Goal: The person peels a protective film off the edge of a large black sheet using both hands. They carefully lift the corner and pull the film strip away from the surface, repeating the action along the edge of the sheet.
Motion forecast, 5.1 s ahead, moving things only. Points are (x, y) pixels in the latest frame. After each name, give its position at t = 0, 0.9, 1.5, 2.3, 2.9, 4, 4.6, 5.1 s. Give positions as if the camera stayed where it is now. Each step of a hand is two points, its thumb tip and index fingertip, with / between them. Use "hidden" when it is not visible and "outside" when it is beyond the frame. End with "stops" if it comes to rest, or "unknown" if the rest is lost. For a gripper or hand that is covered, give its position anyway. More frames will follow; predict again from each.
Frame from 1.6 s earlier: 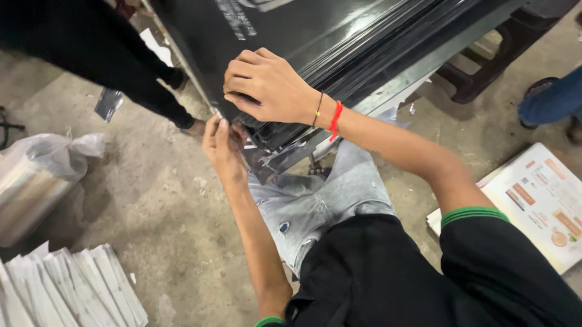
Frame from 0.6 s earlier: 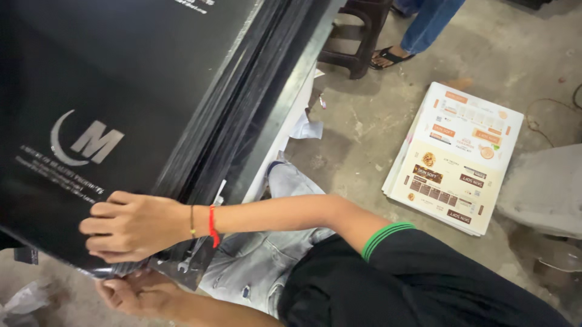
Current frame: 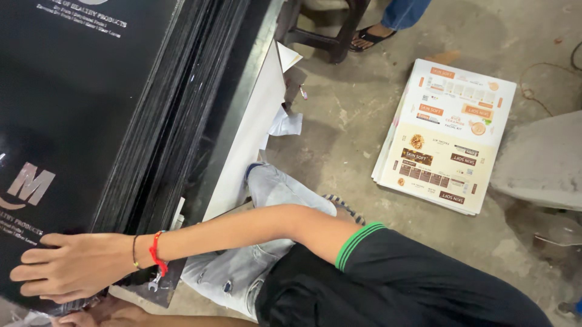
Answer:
glossy black sheet with silver logos: (68, 100) (69, 103) (51, 173) (10, 189) outside outside outside hidden
glossy black sheet with silver logos: hidden hidden hidden hidden hidden (74, 191) (31, 119) outside
left hand: (69, 311)/(63, 297) (74, 305)/(66, 297) (101, 247)/(98, 238) (96, 253)/(90, 247) (96, 263)/(48, 265) (59, 273)/(23, 283) (77, 260)/(38, 273) (70, 273)/(45, 280)
right hand: (42, 301)/(25, 286) (45, 296)/(30, 278) (47, 256)/(40, 249) (59, 273)/(46, 263) outside (71, 265)/(56, 259) (60, 270)/(71, 245) (48, 287)/(66, 253)

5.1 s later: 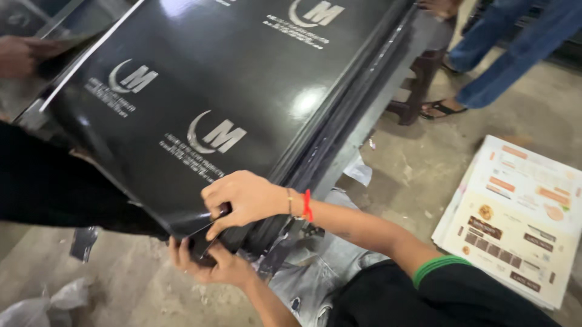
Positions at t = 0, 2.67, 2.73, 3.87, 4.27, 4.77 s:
glossy black sheet with silver logos: (236, 82) (274, 95) (269, 97) (231, 114) (222, 121) (258, 119)
left hand: (207, 237)/(187, 237) (209, 266)/(195, 258) (208, 265)/(194, 258) (211, 251)/(195, 252) (212, 241)/(195, 243) (222, 236)/(190, 240)
right hand: (211, 238)/(225, 215) (201, 255)/(194, 245) (200, 261)/(200, 250) (220, 249)/(225, 232) (219, 242)/(224, 226) (201, 210)/(186, 208)

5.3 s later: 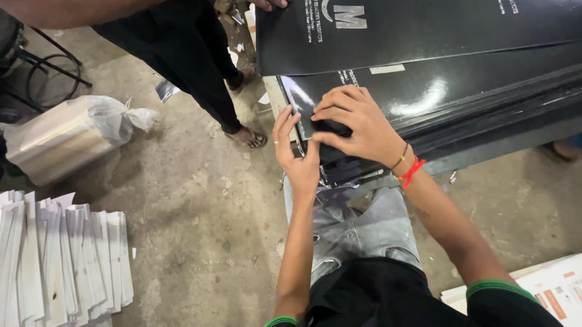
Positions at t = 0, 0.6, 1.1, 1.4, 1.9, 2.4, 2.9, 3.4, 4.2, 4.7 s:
glossy black sheet with silver logos: (436, 82) (454, 35) (420, 20) (421, 20) (423, 14) (426, 13) (415, 3) hidden hidden hidden
glossy black sheet with silver logos: hidden hidden hidden hidden hidden hidden hidden (419, 50) (417, 59) (395, 66)
left hand: (316, 133)/(299, 115) (307, 136)/(311, 123) (300, 144)/(305, 127) (300, 142)/(306, 128) (298, 142)/(303, 127) (299, 140)/(303, 124) (302, 136)/(306, 117) (312, 131)/(310, 114) (315, 120)/(284, 106) (298, 120)/(293, 135)
right hand: (317, 142)/(318, 120) (324, 121)/(339, 122) (319, 129)/(339, 128) (318, 130)/(339, 129) (320, 132)/(339, 127) (319, 134)/(332, 123) (330, 121)/(332, 110) (344, 90)/(346, 83) (339, 93)/(335, 97) (318, 123)/(320, 114)

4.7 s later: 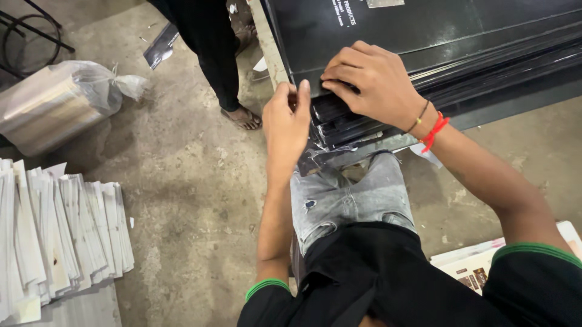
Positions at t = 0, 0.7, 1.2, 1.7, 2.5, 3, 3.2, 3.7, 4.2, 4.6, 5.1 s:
glossy black sheet with silver logos: (432, 55) (413, 50) (422, 41) outside outside outside outside hidden hidden hidden hidden
glossy black sheet with silver logos: hidden hidden hidden hidden (415, 44) (436, 34) (447, 7) outside outside (416, 6) hidden
glossy black sheet with silver logos: hidden hidden hidden hidden hidden hidden hidden hidden hidden (427, 58) (423, 32)
left hand: (305, 84)/(298, 102) (307, 84)/(298, 106) (307, 93)/(304, 102) (310, 92)/(307, 101) (305, 89)/(305, 99) (301, 89)/(307, 98) (303, 89)/(309, 94) (305, 89)/(305, 100) (311, 93)/(311, 101) (310, 94)/(308, 106) (303, 90)/(297, 111)
right hand: (328, 87)/(330, 78) (327, 90)/(323, 69) (333, 77)/(334, 69) outside (312, 91)/(308, 71) (318, 63)/(319, 56) (318, 63)/(319, 57) (343, 10)/(348, 17) (309, 70)/(305, 55) (314, 81)/(314, 71) (321, 99)/(321, 77)

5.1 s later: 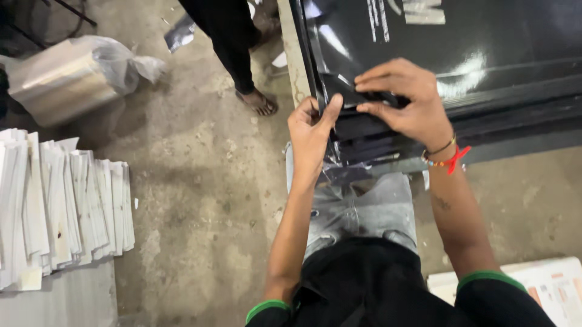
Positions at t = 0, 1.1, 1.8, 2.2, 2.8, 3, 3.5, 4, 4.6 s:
glossy black sheet with silver logos: (464, 50) (472, 21) outside outside outside outside hidden hidden hidden
glossy black sheet with silver logos: hidden hidden (491, 83) (498, 69) (519, 49) (520, 48) outside (480, 13) (489, 15)
left hand: (338, 99)/(328, 119) (336, 101)/(337, 105) (335, 98)/(337, 107) (332, 99)/(336, 107) (326, 100)/(326, 111) (321, 102)/(323, 113) (319, 102)/(324, 109) (336, 104)/(323, 123) (334, 88)/(331, 114)
right hand: (358, 111)/(361, 89) (361, 99)/(357, 98) (368, 117)/(364, 84) (384, 94)/(378, 89) (373, 101)/(381, 94) (374, 100)/(380, 90) (385, 64)/(393, 57) (355, 85)/(354, 70) (367, 99)/(377, 86)

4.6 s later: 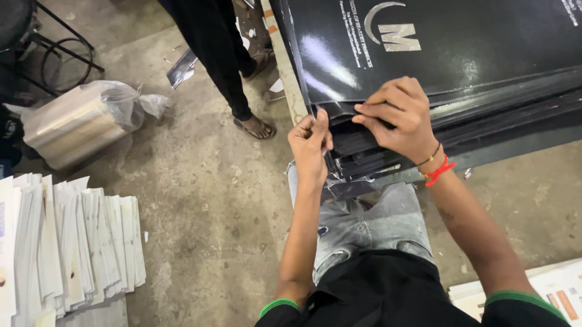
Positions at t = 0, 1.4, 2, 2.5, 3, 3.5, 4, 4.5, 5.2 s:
glossy black sheet with silver logos: (450, 95) (466, 47) (454, 29) outside outside outside hidden hidden hidden
glossy black sheet with silver logos: hidden hidden hidden (426, 89) (445, 91) (457, 71) (460, 22) (488, 10) outside
left hand: (323, 113)/(322, 136) (322, 119)/(325, 133) (323, 127)/(312, 147) (315, 119)/(319, 130) (315, 133)/(317, 127) (316, 132)/(318, 124) (326, 126)/(320, 119) (319, 122)/(325, 131) (319, 124)/(329, 131)
right hand: (353, 120)/(359, 108) (371, 92)/(379, 87) (340, 97)/(341, 92) (346, 124)/(350, 109) (352, 112)/(361, 105) (346, 107)/(355, 99) (341, 111)/(347, 105) (370, 53)/(364, 43) (341, 135)/(344, 115)

